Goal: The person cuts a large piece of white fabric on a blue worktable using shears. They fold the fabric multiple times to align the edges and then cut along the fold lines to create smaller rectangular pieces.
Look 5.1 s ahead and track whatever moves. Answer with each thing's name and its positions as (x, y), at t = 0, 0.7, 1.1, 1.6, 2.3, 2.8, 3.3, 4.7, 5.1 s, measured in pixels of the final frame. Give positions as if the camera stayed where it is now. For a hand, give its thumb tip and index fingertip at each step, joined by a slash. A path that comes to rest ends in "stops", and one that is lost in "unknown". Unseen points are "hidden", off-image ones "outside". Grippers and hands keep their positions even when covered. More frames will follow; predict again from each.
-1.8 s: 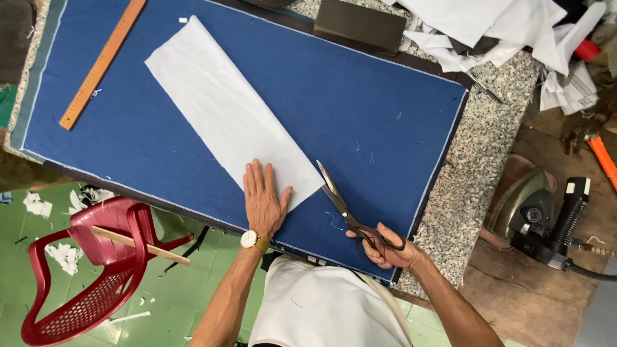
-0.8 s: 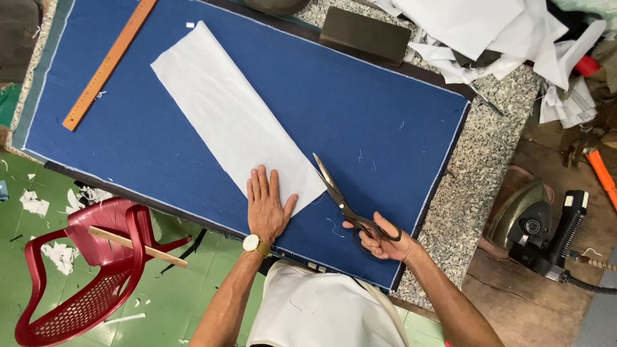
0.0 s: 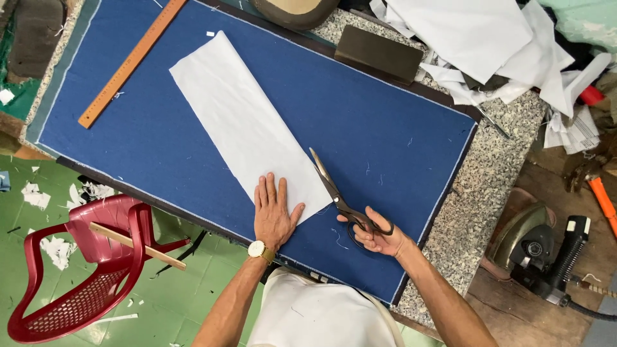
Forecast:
large black shears: (342, 205) (331, 186) (319, 171) (315, 162) (305, 146) (298, 138) (292, 124) (255, 72) (344, 111)
left hand: (304, 203)/(283, 179) (305, 203)/(284, 179) (304, 201)/(284, 178) (271, 166)/(249, 145) (250, 135)/(227, 114) stops
right hand: (367, 204)/(342, 222) (354, 174)/(358, 211) (340, 157)/(346, 192) (335, 158)/(316, 183) (326, 137)/(333, 172) (318, 134)/(306, 163) (306, 122)/(291, 137) (261, 78)/(262, 88) (345, 139)/(356, 121)

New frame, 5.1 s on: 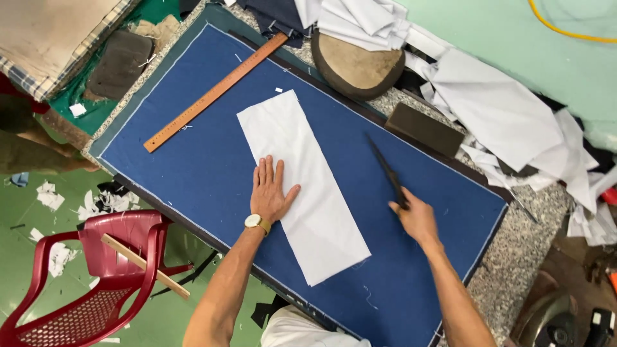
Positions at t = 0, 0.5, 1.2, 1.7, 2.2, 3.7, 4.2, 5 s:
large black shears: (391, 177) (441, 226) (452, 235) stops
long white fabric piece: (306, 185) (306, 185) (304, 190) (300, 186) (323, 177) (341, 236) (362, 247) (381, 255)
left hand: (301, 186)/(281, 161) (285, 303)/(276, 285) (239, 172)/(230, 154) (256, 116)/(252, 109) (235, 114)/(236, 111) (295, 216)/(287, 200) (344, 257)/(343, 239) (375, 278)/(368, 258)
right hand: (390, 203)/(399, 188) (445, 263)/(452, 242) (336, 272)/(341, 286) (325, 265)/(326, 275) (407, 247)/(425, 237) (380, 271)/(378, 267) (380, 273)/(377, 267) (389, 273)/(379, 265)

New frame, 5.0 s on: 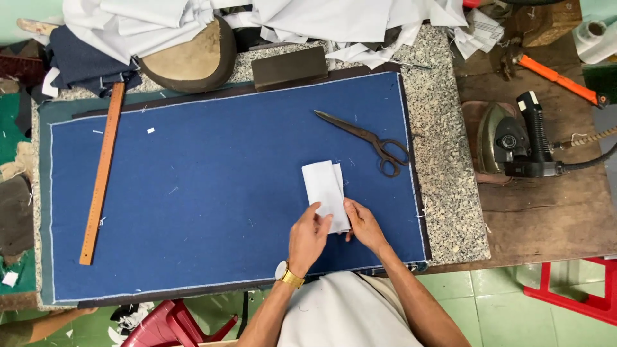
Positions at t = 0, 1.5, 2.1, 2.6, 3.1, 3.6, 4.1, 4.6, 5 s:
long white fabric piece: (325, 194) (261, 216) (121, 4) stops
wide white fabric piece: (328, 17) (328, 17) (328, 17) (328, 17) (328, 17) (328, 17) (328, 17) (328, 17) (298, 0)
left hand: (331, 216)/(319, 204) (248, 218)/(252, 207) (207, 107)/(206, 107) (246, 212)/(239, 194) (245, 214)/(237, 195) (243, 206)/(235, 189) (214, 158)/(202, 146) stops
right hand: (345, 202)/(340, 202) (323, 218)/(330, 205) (327, 214)/(329, 205) (341, 174)/(354, 154) (356, 140)/(377, 117) (361, 140)/(377, 129) (354, 54)/(363, 37) outside outside

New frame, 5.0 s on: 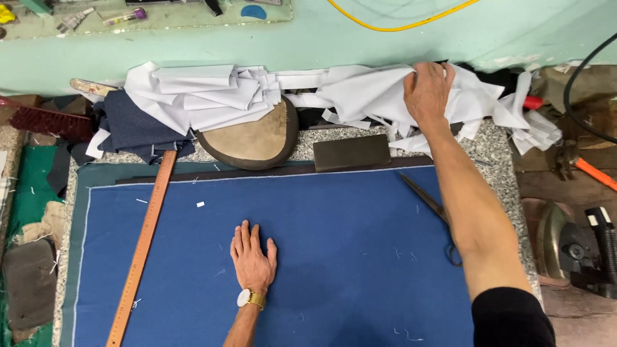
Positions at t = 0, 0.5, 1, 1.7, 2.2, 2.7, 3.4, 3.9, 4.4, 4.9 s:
wide white fabric piece: (374, 93) (347, 221) (333, 280) (329, 282) (329, 282) (330, 278) (332, 276) (314, 284) (320, 283) (333, 302)
left hand: (270, 240)/(256, 225) (271, 241)/(258, 228) (279, 277)/(277, 266) (293, 311)/(283, 292) (293, 309)/(282, 292) (268, 256)/(245, 239) (284, 271)/(278, 266) (258, 289)/(237, 276) (268, 315)/(255, 303) (271, 264)/(268, 248)
right hand: (415, 73)/(416, 78) (330, 298)/(322, 283) (372, 306)/(370, 299) (385, 268)/(390, 258) (376, 263)/(387, 243) (391, 307)/(406, 291) (395, 293)/(395, 286) (392, 303)/(400, 285) (389, 322)/(396, 304) (409, 307)/(417, 291)

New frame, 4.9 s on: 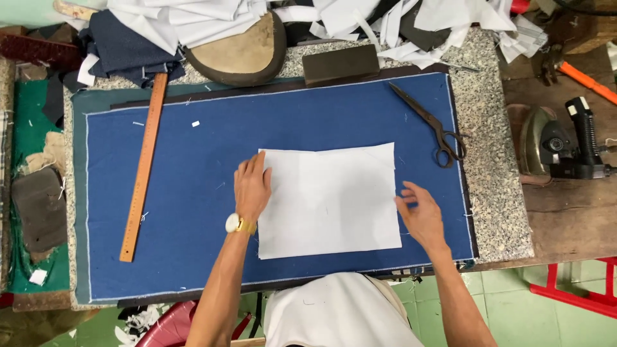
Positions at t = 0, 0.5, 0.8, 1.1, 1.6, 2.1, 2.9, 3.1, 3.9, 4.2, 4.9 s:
wide white fabric piece: (328, 200) (325, 201) (324, 200) (323, 201) (327, 203) (324, 67) (312, 130) (314, 145) (319, 179) (321, 184) (321, 143)
left hand: (268, 169)/(264, 154) (273, 159)/(274, 158) (272, 163)/(274, 164) (288, 208)/(294, 206) (269, 197)/(270, 200) (49, 107)/(79, 98) (269, 227)/(273, 226) (272, 250)/(277, 246) (275, 272)/(275, 275) (277, 269)/(276, 272) (260, 109)/(263, 107)
right hand: (398, 199)/(405, 185) (365, 209)/(366, 196) (363, 202)/(362, 188) (350, 196)/(346, 168) (371, 192)/(371, 195) (525, 58)/(507, 27) (381, 214)/(370, 204) (385, 239)/(371, 224) (386, 262)/(382, 256) (383, 255)/(384, 256) (385, 110)/(389, 120)

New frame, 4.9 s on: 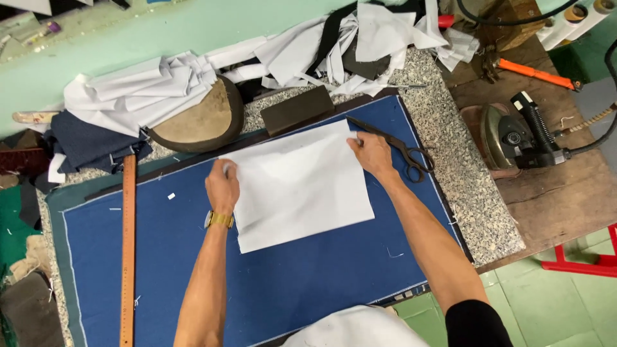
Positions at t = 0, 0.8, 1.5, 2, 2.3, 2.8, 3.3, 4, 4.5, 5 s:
wide white fabric piece: (297, 185) (293, 183) (307, 253) (305, 239) (302, 238) (298, 232) (300, 234) (298, 232) (326, 279) (330, 270)
left hand: (231, 168)/(233, 166) (270, 247)/(269, 235) (277, 324)/(285, 319) (247, 242)/(249, 239) (244, 238)/(242, 231) (268, 276)/(268, 263) (260, 272)/(265, 266) (254, 250)/(247, 245) (266, 294)/(264, 296) (270, 279)/(270, 275)
right hand: (349, 140)/(356, 149) (363, 218)/(356, 208) (382, 283)/(376, 279) (351, 205)/(346, 201) (348, 197)/(346, 188) (360, 237)/(351, 231) (360, 229)/(354, 227) (348, 216)/(345, 199) (380, 259)/(383, 261) (387, 262)/(385, 262)

